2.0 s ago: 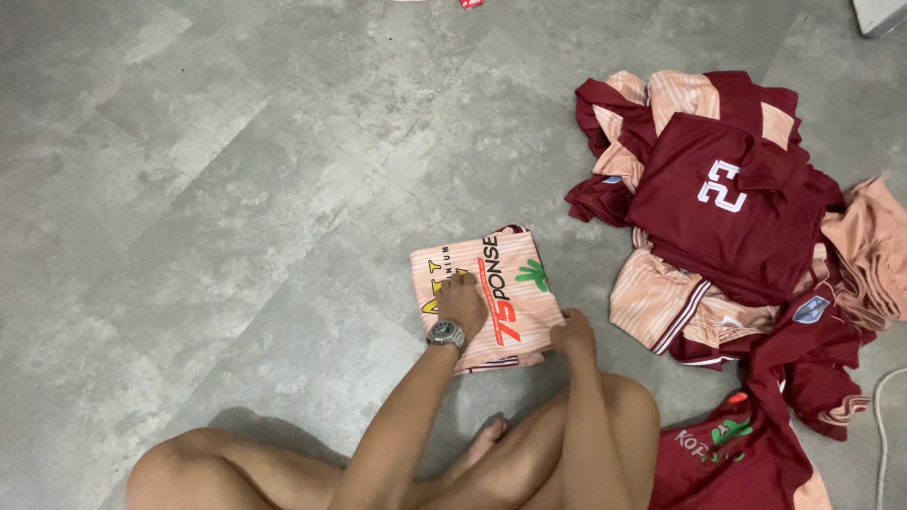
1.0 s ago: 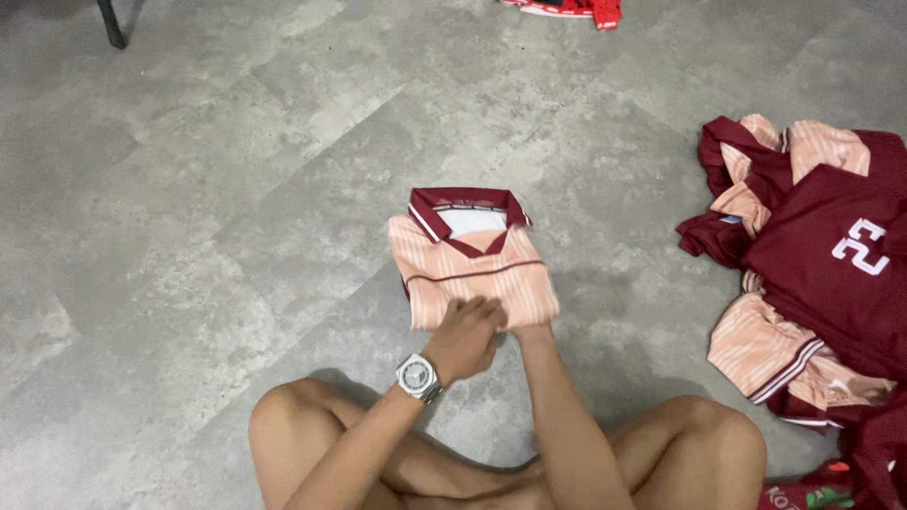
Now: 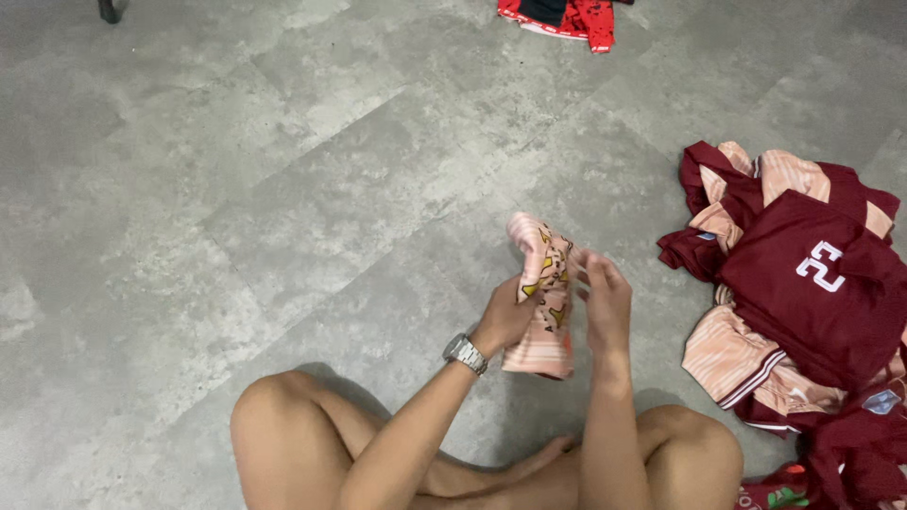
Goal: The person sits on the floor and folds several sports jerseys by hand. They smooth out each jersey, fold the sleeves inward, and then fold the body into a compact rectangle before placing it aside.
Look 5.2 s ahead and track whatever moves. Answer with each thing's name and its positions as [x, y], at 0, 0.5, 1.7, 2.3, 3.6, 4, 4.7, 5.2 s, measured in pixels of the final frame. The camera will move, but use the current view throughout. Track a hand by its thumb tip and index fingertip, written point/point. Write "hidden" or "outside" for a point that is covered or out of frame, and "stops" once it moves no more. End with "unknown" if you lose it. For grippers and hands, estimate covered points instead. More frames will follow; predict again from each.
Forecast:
peach striped jersey with maroon collar: [541, 297] [515, 328] [454, 309] [476, 318] [486, 315] [431, 314] stops
left hand: [541, 300]/[548, 283] [476, 331]/[469, 317] [357, 305]/[346, 314] [359, 311]/[351, 301] [414, 335]/[412, 312] [260, 348]/[264, 332] [329, 331]/[310, 290] [327, 313]/[315, 286]
right hand: [588, 261]/[585, 257] [543, 349]/[583, 346] [548, 311]/[582, 312] [590, 326]/[610, 321] [427, 281]/[444, 271] [272, 280]/[277, 268] [553, 287]/[581, 279] [582, 262]/[585, 252]

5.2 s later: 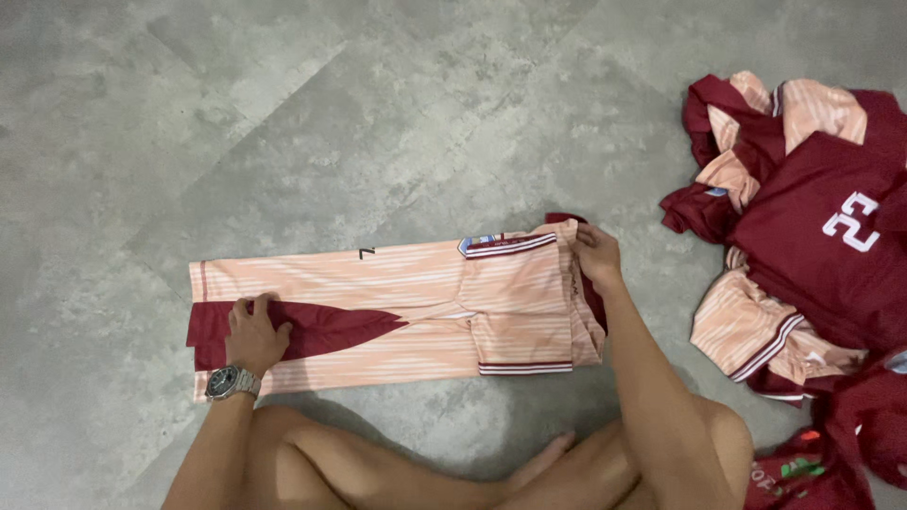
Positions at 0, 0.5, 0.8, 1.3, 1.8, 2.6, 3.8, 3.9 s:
peach striped jersey with maroon collar: [400, 313] [403, 308] [404, 305] [402, 308] [406, 307] [404, 313] [404, 274] [404, 276]
left hand: [289, 327]/[271, 300] [294, 334]/[274, 311] [291, 333]/[274, 309] [294, 335]/[273, 311] [295, 334]/[273, 311] [247, 321]/[250, 315] [297, 351]/[268, 309] [306, 352]/[265, 306]
right hand: [571, 236]/[573, 223] [595, 281]/[594, 269] [604, 245]/[610, 229] [606, 239]/[602, 230] [600, 228]/[600, 238] [555, 274]/[554, 253] [529, 336]/[542, 304] [529, 331]/[545, 292]

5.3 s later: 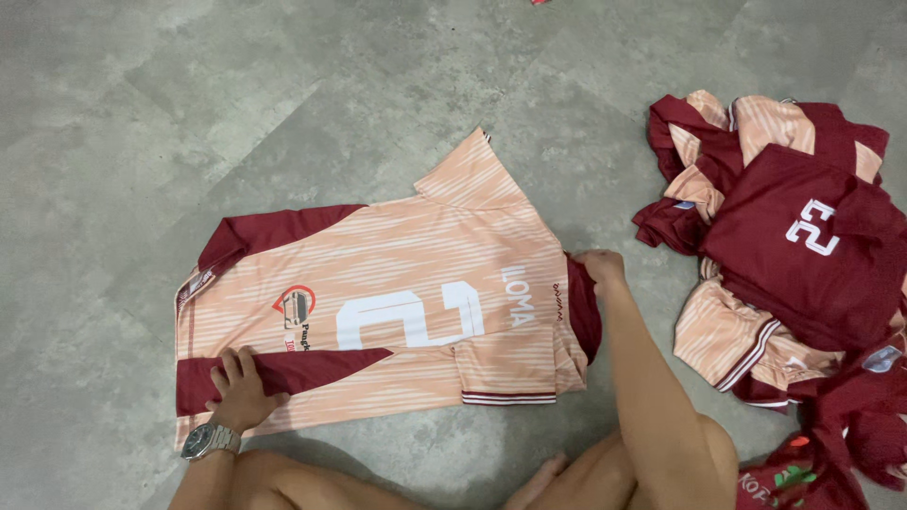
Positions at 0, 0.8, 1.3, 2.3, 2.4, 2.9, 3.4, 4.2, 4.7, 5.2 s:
peach striped jersey with maroon collar: [385, 305] [384, 308] [382, 304] [386, 310] [392, 313] [403, 327] [392, 322] [399, 340] [403, 362] [404, 358]
left hand: [289, 396]/[249, 351] [210, 382]/[181, 366] [192, 413]/[185, 407] [241, 438]/[235, 422] [238, 441]/[240, 431] [250, 311]/[234, 288] [250, 286]/[232, 270] [190, 311]/[210, 297] [225, 353]/[222, 338] [229, 353]/[226, 344]
right hand: [578, 255]/[580, 252] [547, 326]/[548, 315] [545, 333]/[546, 321] [509, 387]/[532, 335] [518, 396]/[541, 342] [538, 235]/[540, 229] [489, 166]/[502, 163] [569, 222]/[563, 192] [563, 323]/[547, 323] [555, 283]/[570, 262]

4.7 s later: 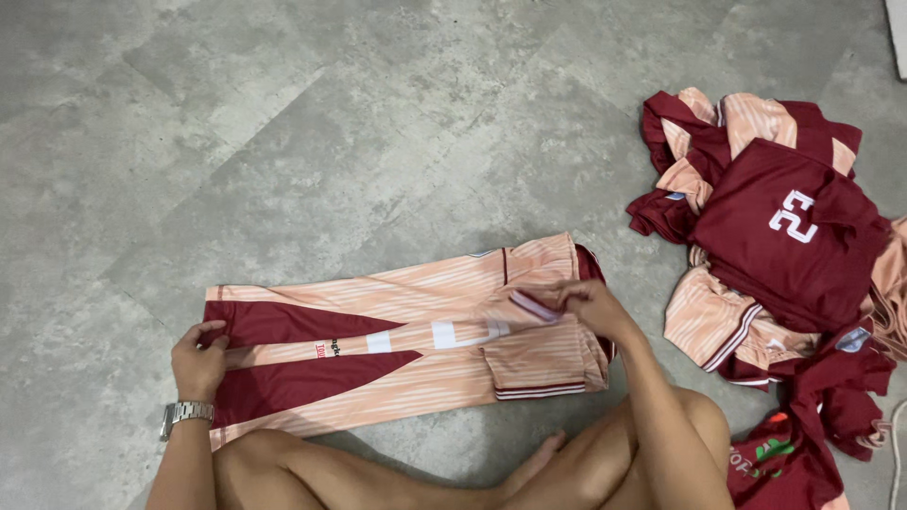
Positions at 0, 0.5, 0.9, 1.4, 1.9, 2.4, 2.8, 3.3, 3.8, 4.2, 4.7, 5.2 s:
left hand: [227, 336]/[224, 322] [231, 337]/[227, 328] [234, 353]/[234, 340] [217, 365]/[219, 345] [219, 363]/[217, 347] [226, 327]/[196, 324] [209, 307]/[211, 313] [222, 341]/[212, 336] [264, 323]/[259, 310] [512, 290]/[483, 264] [486, 279]/[469, 255] [400, 339]/[396, 311]
right hand: [564, 304]/[549, 304] [553, 267]/[567, 247] [555, 277]/[565, 262] [567, 311]/[560, 287] [549, 287]/[541, 279] [570, 253]/[574, 259] [569, 234]/[574, 237] [535, 279]/[544, 264] [547, 280]/[557, 269] [547, 270]/[549, 245] [549, 266]/[559, 252] [566, 300]/[563, 283]

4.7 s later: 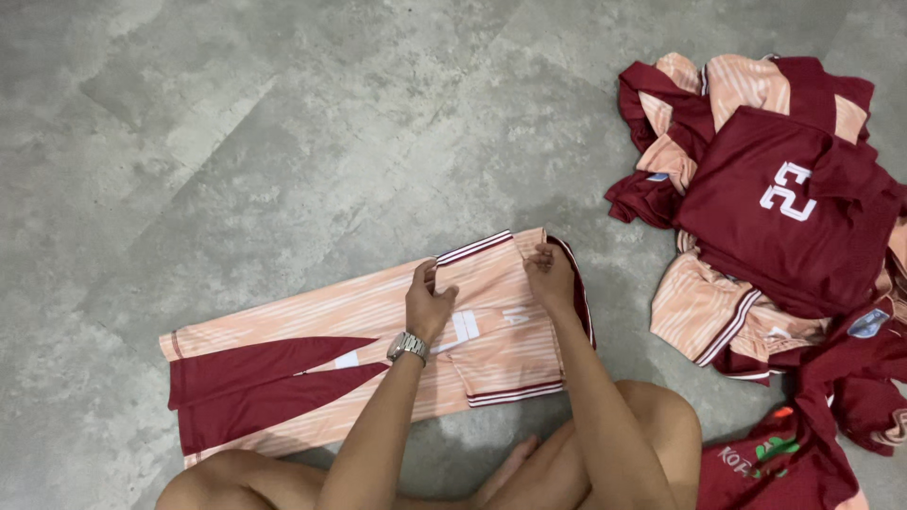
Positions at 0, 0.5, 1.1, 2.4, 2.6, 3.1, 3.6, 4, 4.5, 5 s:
peach striped jersey with maroon collar: [383, 350] [376, 353] [379, 354] [374, 353] [372, 351] [382, 353] [384, 351] [384, 356] [379, 357] [371, 365]
left hand: [451, 293]/[434, 268] [370, 358]/[363, 331] [208, 381]/[208, 374] [241, 404]/[248, 390] [231, 402]/[230, 389] [192, 387]/[161, 400] [185, 392]/[175, 394] [204, 392]/[186, 402] [173, 400]/[166, 406] [195, 400]/[192, 386]
right hand: [525, 270]/[535, 255] [543, 305]/[541, 287] [535, 306]/[528, 305] [539, 333]/[539, 326] [540, 325]/[542, 313] [532, 307]/[539, 303] [496, 339]/[500, 316] [456, 363]/[466, 334] [344, 426]/[346, 399] [247, 396]/[252, 377]

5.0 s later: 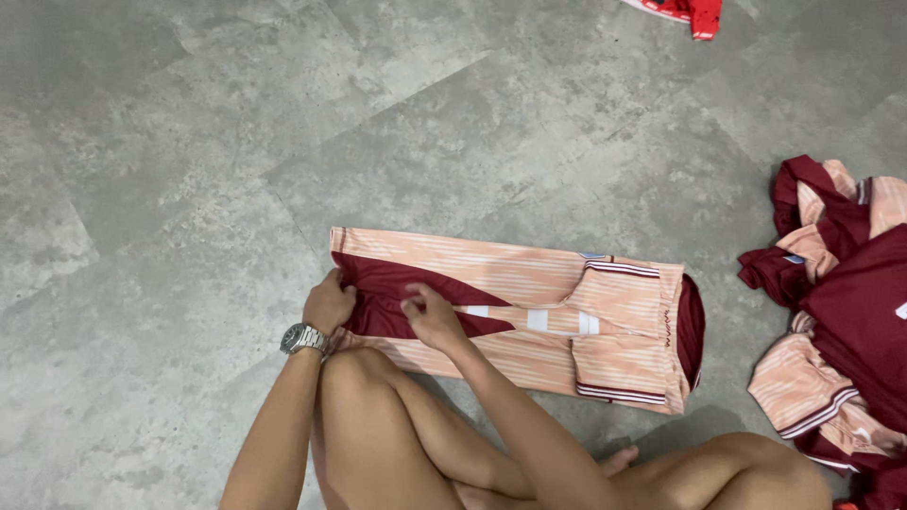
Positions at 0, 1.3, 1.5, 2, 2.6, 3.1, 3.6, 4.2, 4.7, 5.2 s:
peach striped jersey with maroon collar: [513, 316] [562, 322] [566, 322] [569, 325] [583, 316] [643, 323] [639, 340] [638, 331] [612, 289] [560, 258]
left hand: [354, 287]/[345, 275] [501, 352]/[499, 335] [513, 359]/[507, 334] [441, 348]/[422, 328] [475, 357]/[473, 338] [699, 393]/[695, 377] [711, 406]/[713, 387] [595, 335]/[559, 316] [621, 272]/[627, 271] [575, 324]/[579, 316]
right hand: [404, 301]/[405, 287] [506, 282]/[509, 273] [513, 285]/[523, 274] [466, 279]/[467, 279] [458, 248]/[463, 237] [689, 271]/[672, 258] [707, 296]/[706, 286] [645, 310]/[656, 298] [654, 256]/[621, 259] [671, 285]/[614, 272]

